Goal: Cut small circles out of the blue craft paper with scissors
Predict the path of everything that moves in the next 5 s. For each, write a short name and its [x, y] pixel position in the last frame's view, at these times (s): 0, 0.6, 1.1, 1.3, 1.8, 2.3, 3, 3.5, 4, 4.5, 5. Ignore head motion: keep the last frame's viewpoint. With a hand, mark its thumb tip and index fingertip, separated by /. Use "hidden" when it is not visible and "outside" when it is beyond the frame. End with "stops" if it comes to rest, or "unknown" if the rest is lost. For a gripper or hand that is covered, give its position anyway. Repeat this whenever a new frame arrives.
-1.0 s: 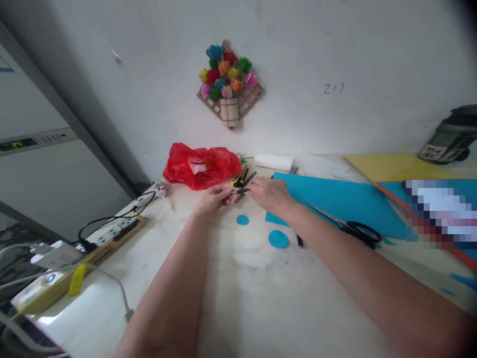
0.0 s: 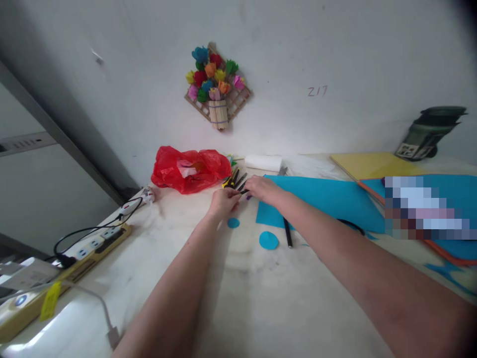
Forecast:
large blue paper circle: [268, 241] [268, 241] [268, 241] [268, 241] [268, 241] [268, 241] [272, 239] [287, 235] [275, 227] [287, 234] [278, 226]
purple marker: [249, 197] [249, 197] [249, 197] [249, 197] [252, 193] [247, 181] stops
left hand: [243, 195]/[241, 195] [240, 188]/[235, 198] [242, 183]/[242, 197] [243, 187]/[241, 198] [242, 193]/[231, 182] [241, 180]/[229, 173] [276, 247]/[263, 234] [297, 234]/[280, 229] [275, 219]/[272, 225] [289, 230]/[281, 232] [277, 224]/[271, 222]
right hand: [247, 193]/[245, 192] [249, 190]/[250, 191] [252, 191]/[253, 192] [249, 186]/[248, 186] [254, 193]/[256, 192] [252, 196]/[251, 193] [305, 216]/[301, 214] [304, 222]/[301, 230] [294, 235]/[282, 233] [302, 233]/[286, 224] [292, 233]/[281, 231]

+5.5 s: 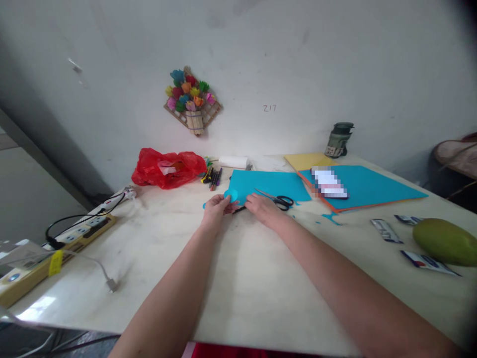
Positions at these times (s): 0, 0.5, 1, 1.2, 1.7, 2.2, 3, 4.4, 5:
large blue paper circle: [233, 196] [241, 200] [251, 218] stops
long black pen: [242, 208] [289, 185] [278, 191] [277, 192] [277, 198] [274, 197] [275, 197] [273, 195] [271, 194]
left hand: [233, 195]/[228, 199] [241, 199]/[236, 204] [252, 213]/[247, 215] [250, 214]/[247, 206] [251, 223]/[245, 208] [251, 223]/[245, 207] [250, 223]/[248, 211] stops
right hand: [249, 206]/[248, 209] [279, 175]/[275, 176] [277, 175]/[262, 191] [260, 190]/[260, 193] [254, 202]/[257, 203] [254, 198]/[256, 202] [255, 207]/[257, 207] [255, 206]/[257, 210] [254, 207]/[256, 211]

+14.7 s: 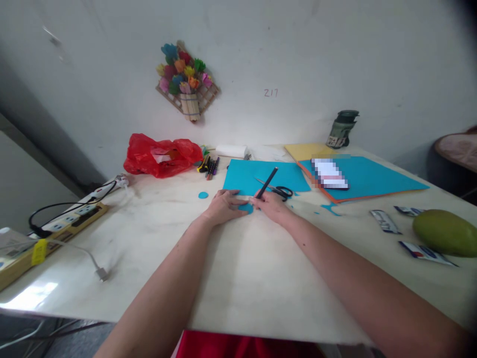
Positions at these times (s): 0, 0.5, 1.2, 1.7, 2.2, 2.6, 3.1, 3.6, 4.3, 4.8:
large blue paper circle: [247, 208] [246, 208] [246, 208] [246, 208] [246, 208] [246, 208] [246, 208] [247, 208] [246, 207] [243, 195]
long black pen: [266, 184] [266, 184] [266, 184] [266, 184] [265, 184] [265, 184] [265, 184] [265, 184] [276, 187] [275, 199]
left hand: [247, 214]/[246, 204] [247, 214]/[246, 204] [247, 214]/[246, 204] [247, 214]/[246, 204] [247, 214]/[246, 204] [247, 214]/[247, 204] [247, 214]/[246, 204] [247, 214]/[246, 204] [247, 213]/[241, 206] [247, 195]/[233, 195]

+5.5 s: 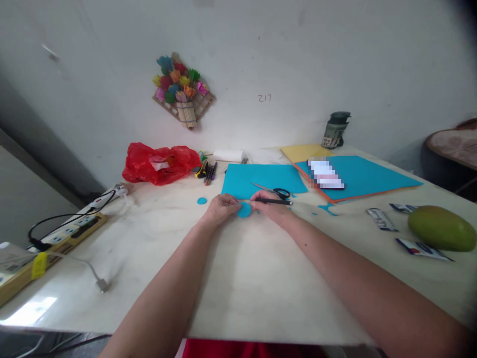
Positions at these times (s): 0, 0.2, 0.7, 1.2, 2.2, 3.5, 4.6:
long black pen: [272, 201] [274, 196] [272, 193] [267, 188] stops
left hand: [242, 205]/[238, 208] [242, 209]/[238, 211] [246, 213]/[244, 201] [248, 216]/[243, 200] [248, 216]/[239, 197] [248, 216]/[239, 197] unknown

